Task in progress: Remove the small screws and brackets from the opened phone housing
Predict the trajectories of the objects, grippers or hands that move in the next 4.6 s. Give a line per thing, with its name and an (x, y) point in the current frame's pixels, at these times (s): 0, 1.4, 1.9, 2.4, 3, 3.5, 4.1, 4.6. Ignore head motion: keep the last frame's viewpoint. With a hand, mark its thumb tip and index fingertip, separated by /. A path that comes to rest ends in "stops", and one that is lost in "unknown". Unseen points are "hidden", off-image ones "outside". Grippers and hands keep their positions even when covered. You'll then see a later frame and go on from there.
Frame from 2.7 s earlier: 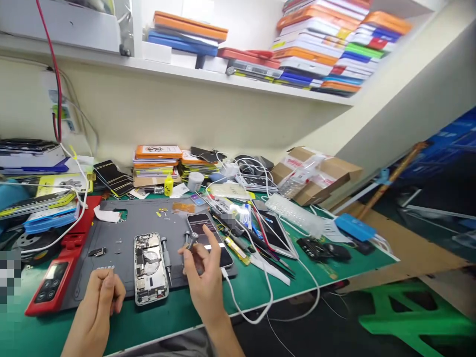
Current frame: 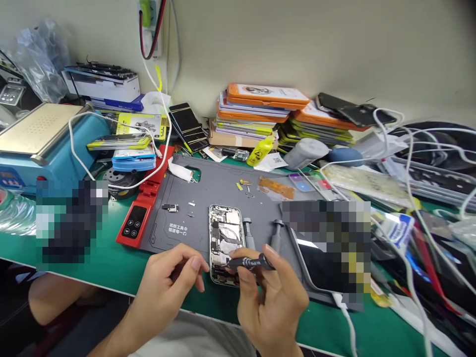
gray precision screwdriver: (247, 263) (253, 269) (247, 264) (314, 243) (268, 234) stops
gray precision screwdriver: (249, 237) (249, 237) (249, 237) (249, 237) (249, 240) (225, 235) (250, 240) (243, 257)
left hand: (199, 256)/(205, 275) (196, 267)/(218, 263) (196, 260)/(211, 257) (194, 257)/(212, 254) (184, 260)/(204, 266) (174, 264)/(193, 282) (187, 261)/(199, 261) (199, 270)/(205, 273)
right hand: (240, 269)/(255, 250) (249, 269)/(255, 259) (245, 272)/(251, 253) (303, 237)/(295, 239) (248, 231)/(251, 241) (215, 237)/(218, 232) (249, 239)/(254, 214) (234, 256)/(241, 224)

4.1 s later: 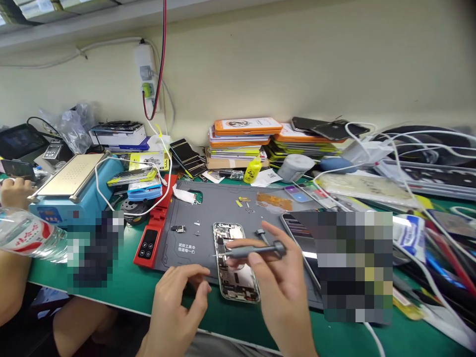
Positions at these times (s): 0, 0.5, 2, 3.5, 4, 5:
gray precision screwdriver: (250, 252) (244, 267) (245, 273) (232, 256) (235, 264) (312, 272)
left hand: (199, 277)/(210, 277) (210, 284)/(216, 288) (216, 306)/(224, 282) (222, 290)/(230, 289) (208, 284)/(214, 302) (180, 225)/(180, 226)
right hand: (249, 251)/(252, 229) (237, 268)/(243, 239) (250, 263)/(243, 237) (243, 266)/(234, 241) (241, 266)/(228, 243) (298, 264)/(314, 238)

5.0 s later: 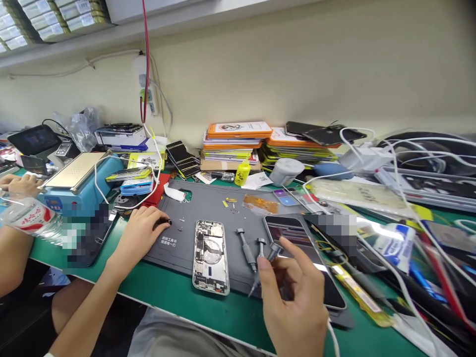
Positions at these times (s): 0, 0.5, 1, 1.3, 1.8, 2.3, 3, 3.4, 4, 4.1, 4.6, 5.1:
gray precision screwdriver: (266, 264) (262, 271) (263, 272) (264, 274) (263, 271) (265, 269) (264, 260) (191, 243) (224, 254) (218, 254) stops
left hand: (166, 220)/(167, 221) (179, 228)/(178, 231) (194, 265)/(196, 269) (196, 271)/(201, 275) (196, 274)/(201, 279) (190, 272)/(198, 274) (193, 279)/(200, 272) (192, 276)/(199, 274) (183, 270)/(190, 268) (185, 271)/(193, 266) (188, 275)/(194, 272) (188, 274)/(195, 269)
right hand: (258, 257)/(278, 236) (261, 264)/(270, 244) (263, 264)/(274, 244) (263, 265)/(275, 245) (263, 264)/(274, 245) (264, 262)/(278, 245) (256, 259)/(269, 244) (195, 248)/(188, 248) (229, 248)/(237, 228) (219, 248)/(231, 226) (213, 250)/(224, 227) (215, 249)/(225, 226)

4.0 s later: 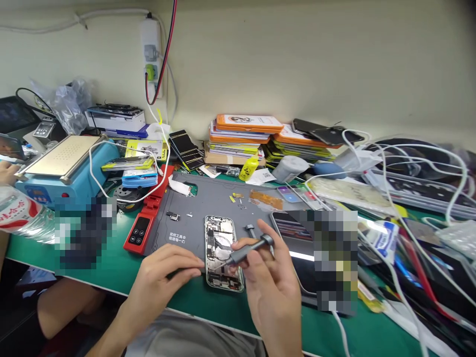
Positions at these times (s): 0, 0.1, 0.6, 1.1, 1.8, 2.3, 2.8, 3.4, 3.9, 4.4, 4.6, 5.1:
gray precision screwdriver: (245, 253) (238, 253) (236, 253) (237, 252) (237, 252) (238, 252) (255, 267) (241, 267) (233, 263) (233, 263) (234, 265) (235, 267)
left hand: (201, 271)/(208, 268) (205, 272)/(210, 266) (209, 276)/(214, 273) (204, 274)/(214, 269) (204, 273)/(213, 271) (206, 278)/(215, 274) (209, 273)/(216, 270) (211, 276)/(217, 268) (211, 275)/(217, 270) (210, 275)/(217, 270) (210, 275)/(217, 271) (211, 278)/(215, 274)
right hand: (254, 247)/(256, 225) (243, 247)/(249, 222) (236, 250)/(242, 223) (239, 249)/(245, 223) (240, 250)/(248, 224) (242, 252)/(245, 224) (243, 266)/(256, 251) (235, 272)/(237, 253) (232, 274)/(241, 247) (246, 267)/(246, 249) (247, 268)/(247, 250) (245, 272)/(249, 253)

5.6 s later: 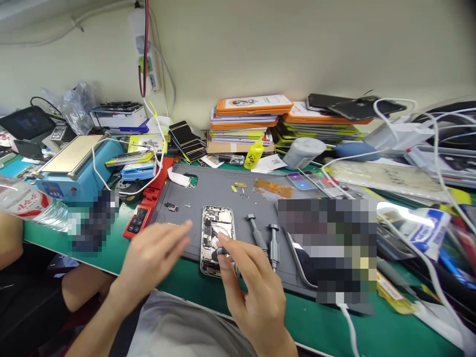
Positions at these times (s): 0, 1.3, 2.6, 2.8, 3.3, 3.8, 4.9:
gray precision screwdriver: (220, 255) (252, 251) (247, 261) (247, 263) (257, 265) (238, 263) (220, 260)
left hand: (185, 237)/(192, 230) (197, 255)/(201, 258) (201, 263)/(209, 265) (202, 264)/(209, 266) (197, 260)/(208, 259) (185, 248)/(191, 268) (170, 215)/(173, 210)
right hand: (225, 257)/(221, 234) (247, 255)/(268, 226) (248, 256)/(260, 229) (247, 259)/(258, 232) (259, 255)/(265, 228) (224, 262)/(226, 237) (220, 262)/(213, 242)

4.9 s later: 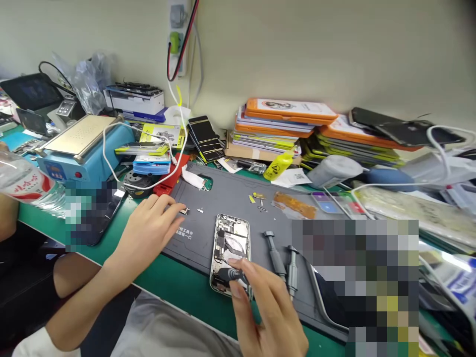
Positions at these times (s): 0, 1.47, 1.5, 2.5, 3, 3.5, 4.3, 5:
gray precision screwdriver: (233, 275) (316, 280) (317, 277) (289, 271) (289, 271) hidden hidden hidden
black smartphone: (346, 280) (346, 280) (346, 280) (317, 246) (322, 249) (318, 290) (243, 274) (251, 276)
left hand: (182, 217)/(185, 211) (209, 249)/(206, 251) (208, 249)/(206, 252) (202, 248)/(203, 257) (200, 249)/(200, 253) (292, 335)/(286, 258) (257, 309)/(246, 248) (253, 340)/(261, 255)
right hand: (236, 280)/(244, 265) (327, 279)/(386, 252) (325, 271)/(370, 245) (309, 259)/(342, 247) (314, 261)/(359, 243) (290, 307)/(405, 297) (338, 316)/(330, 272) (295, 316)/(288, 267)

